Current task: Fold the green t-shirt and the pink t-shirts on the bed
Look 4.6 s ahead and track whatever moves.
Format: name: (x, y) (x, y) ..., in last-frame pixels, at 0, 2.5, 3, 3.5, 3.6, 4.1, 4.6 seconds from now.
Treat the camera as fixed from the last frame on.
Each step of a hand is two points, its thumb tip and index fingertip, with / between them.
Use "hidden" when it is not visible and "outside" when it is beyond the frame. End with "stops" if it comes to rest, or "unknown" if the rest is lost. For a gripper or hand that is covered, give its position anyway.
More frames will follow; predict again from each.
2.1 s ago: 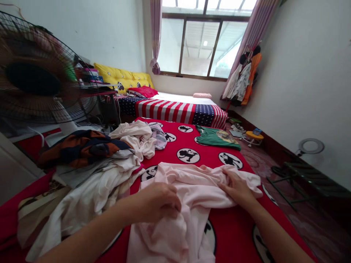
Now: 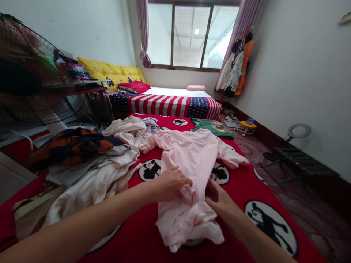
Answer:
pale pink t-shirt: (191, 172) (191, 185) (193, 188) (194, 190) (195, 188) (194, 187) (196, 184)
right hand: (199, 196)/(197, 179) (239, 207)/(238, 205) (282, 231)/(295, 246) (276, 243)/(263, 230) (277, 238)/(268, 234) (205, 169)/(203, 158) (225, 148)/(227, 145)

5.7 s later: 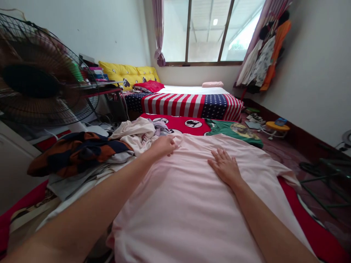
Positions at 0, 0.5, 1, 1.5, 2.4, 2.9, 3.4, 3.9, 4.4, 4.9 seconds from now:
pale pink t-shirt: (200, 194) (198, 187) (204, 189) (205, 183) (201, 178) (210, 179) (211, 178) (212, 186) (209, 205) (206, 211)
right hand: (210, 159)/(212, 151) (209, 160)/(212, 151) (209, 160)/(212, 151) (206, 144)/(208, 148) (189, 134)/(188, 128) (226, 140)/(229, 138) (224, 135)/(226, 133) (241, 161)/(246, 153) (265, 213)/(262, 193) outside

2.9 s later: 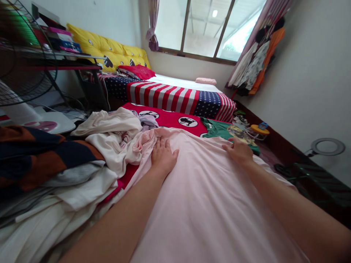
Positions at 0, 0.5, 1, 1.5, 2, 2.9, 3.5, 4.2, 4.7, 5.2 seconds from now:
pale pink t-shirt: (206, 191) (207, 191) (208, 201) (207, 231) (208, 251) outside outside (200, 210) (200, 234) (240, 244)
left hand: (176, 149)/(167, 140) (179, 149)/(168, 140) (178, 150)/(169, 139) (177, 168)/(175, 157) (144, 219)/(149, 191) outside/(95, 246) outside/(79, 244) outside/(98, 248) outside outside
right hand: (225, 145)/(227, 142) (224, 139)/(225, 136) (241, 171)/(245, 161) (274, 244)/(267, 214) outside outside outside (129, 152)/(140, 132) (169, 132)/(172, 133) (213, 153)/(217, 145)

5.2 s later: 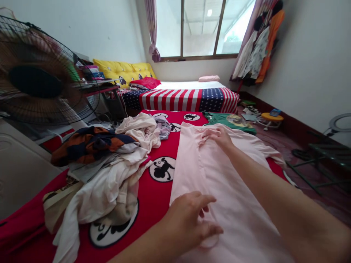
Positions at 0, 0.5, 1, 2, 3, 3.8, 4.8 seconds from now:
pale pink t-shirt: (225, 179) (226, 181) (225, 190) (227, 194) (218, 173) (200, 169) (202, 175)
left hand: (216, 221)/(216, 200) (165, 226)/(169, 225) (175, 217)/(175, 221) (229, 192)/(240, 183) (249, 219)/(258, 224) (240, 225)/(247, 226) (237, 219)/(246, 223)
right hand: (209, 134)/(212, 128) (214, 217)/(201, 213) (215, 239)/(210, 247) (298, 243)/(307, 250) (278, 151)/(276, 148) (198, 137)/(195, 129) (265, 258)/(258, 261)

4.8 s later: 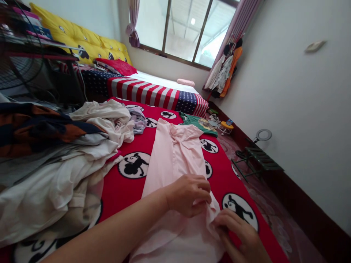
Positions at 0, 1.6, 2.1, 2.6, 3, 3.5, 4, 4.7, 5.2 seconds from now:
pale pink t-shirt: (177, 169) (182, 176) (180, 166) (177, 165) stops
left hand: (202, 204)/(209, 206) (180, 160)/(183, 153) (177, 140)/(180, 138) (170, 140)/(172, 134) (173, 141)/(173, 133) (174, 143)/(177, 138) (176, 144)/(181, 141) (182, 136)/(181, 138) (187, 146)/(189, 146)
right hand: (219, 229)/(214, 232) (210, 235)/(213, 238) (191, 154)/(191, 156) (173, 133)/(174, 133) (176, 133)/(176, 132) (191, 127)/(194, 125) (192, 126)/(193, 126) (202, 129)/(203, 127) (203, 129)/(204, 127)

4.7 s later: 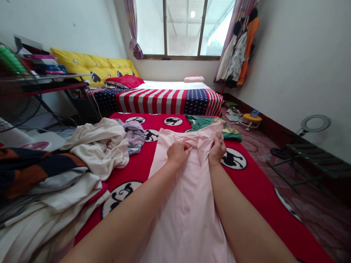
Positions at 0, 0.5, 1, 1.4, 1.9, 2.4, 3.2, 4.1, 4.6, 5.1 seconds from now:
left hand: (189, 149)/(189, 151) (196, 164)/(200, 164) (180, 139)/(181, 138) (179, 137)/(183, 138) (193, 151)/(192, 142) (174, 144)/(179, 139) (169, 150)/(171, 142) (185, 162)/(185, 150) (185, 162)/(186, 151) (202, 164)/(200, 149)
right hand: (216, 136)/(217, 132) (217, 136)/(219, 132) (216, 136)/(216, 132) (216, 137)/(218, 131) (215, 137)/(217, 132) (214, 136)/(214, 135) (189, 146)/(190, 138) (199, 138)/(198, 134) (223, 145)/(227, 146) (233, 128)/(235, 130)

